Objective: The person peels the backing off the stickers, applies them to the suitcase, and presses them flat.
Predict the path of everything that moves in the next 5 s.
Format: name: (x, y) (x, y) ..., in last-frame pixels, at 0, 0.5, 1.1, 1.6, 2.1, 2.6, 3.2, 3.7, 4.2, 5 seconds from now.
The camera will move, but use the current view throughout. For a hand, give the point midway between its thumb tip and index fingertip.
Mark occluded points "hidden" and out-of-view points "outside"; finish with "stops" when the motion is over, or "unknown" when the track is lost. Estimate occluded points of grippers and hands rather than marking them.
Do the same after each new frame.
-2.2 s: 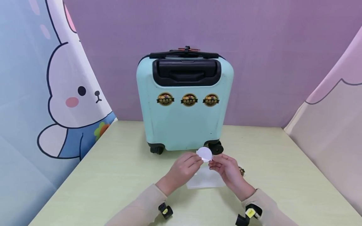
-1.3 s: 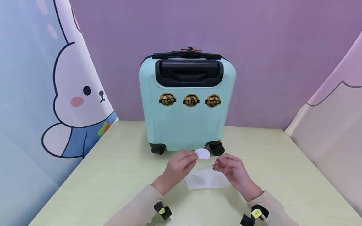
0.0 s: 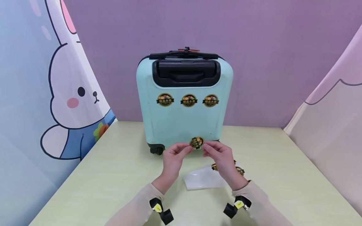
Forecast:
round black and gold sticker: (196, 143) (195, 141) (191, 140) (186, 137) (179, 131) (174, 126) (168, 119) (166, 117) stops
left hand: (189, 147) (189, 146) (186, 145) (181, 143) (175, 138) (171, 133) (168, 126) stops
right hand: (203, 145) (200, 143) (197, 140) (192, 136) (184, 129) (180, 124) (174, 118) (172, 115) (173, 115) (171, 120)

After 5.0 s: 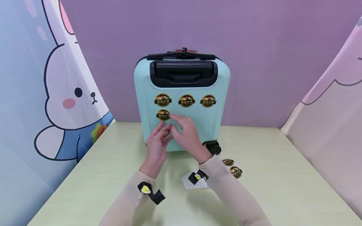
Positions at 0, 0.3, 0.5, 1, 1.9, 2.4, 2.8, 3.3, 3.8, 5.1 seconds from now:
left hand: (164, 125) (163, 126) (163, 127) (156, 126) (147, 124) (147, 125) (147, 125) (147, 126) (149, 127) (186, 149)
right hand: (169, 121) (170, 123) (171, 122) (175, 119) (165, 113) (155, 115) (160, 120) (170, 112) (177, 111) (200, 139)

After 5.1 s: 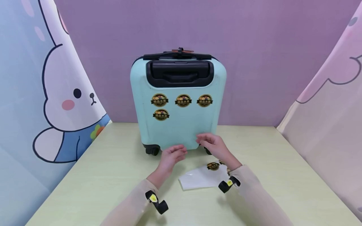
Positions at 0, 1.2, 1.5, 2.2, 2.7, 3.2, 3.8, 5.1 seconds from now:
round black and gold sticker: (213, 166) (213, 166) (212, 167) (210, 169) (213, 164) (212, 158) (213, 157) (208, 157)
white sticker backing sheet: (204, 178) (204, 178) (201, 176) (196, 176) (196, 172) (192, 168) (193, 169) (185, 168)
left hand: (183, 149) (205, 166) (206, 168) (203, 168) (205, 165) (205, 159) stops
right hand: (197, 139) (220, 160) (225, 160) (221, 164) (214, 165) (210, 165) stops

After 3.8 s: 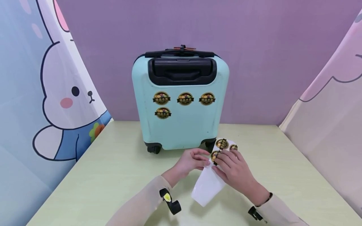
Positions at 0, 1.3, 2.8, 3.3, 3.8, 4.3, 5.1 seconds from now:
white sticker backing sheet: (212, 177) (212, 177) (208, 175) (206, 176) (204, 175) stops
left hand: (209, 159) (209, 160) (205, 160) (203, 160) (202, 159) (200, 159) (198, 160)
right hand: (213, 163) (211, 164) (214, 163) (217, 164) (219, 163) (221, 163) (225, 162)

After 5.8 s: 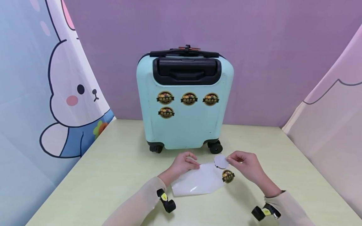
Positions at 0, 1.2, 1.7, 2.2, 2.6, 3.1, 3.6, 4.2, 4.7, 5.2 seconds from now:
round black and gold sticker: (221, 161) (217, 158) (213, 154) (210, 153) (208, 152) (205, 151) (206, 152) (204, 151) (198, 142) (195, 139)
left hand: (197, 164) (197, 159) (201, 155) (207, 160) (206, 160) (204, 158) (203, 158) (199, 157) (193, 148) (189, 144)
right hand: (226, 161) (222, 158) (219, 155) (216, 154) (214, 154) (211, 154) (211, 157) (217, 157) (221, 153) (216, 145)

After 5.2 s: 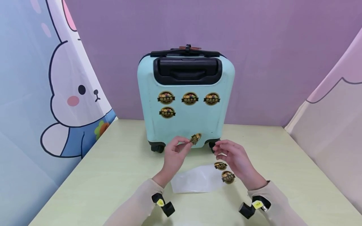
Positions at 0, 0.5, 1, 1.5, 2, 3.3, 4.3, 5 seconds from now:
round black and gold sticker: (196, 139) (195, 137) (195, 136) (193, 134) (191, 131) (189, 128) (188, 118) (188, 115)
left hand: (190, 144) (191, 142) (189, 142) (188, 139) (187, 135) (185, 131) (186, 125) (186, 126)
right hand: (217, 145) (211, 137) (203, 132) (198, 132) (195, 129) (192, 125) (192, 117) (194, 116)

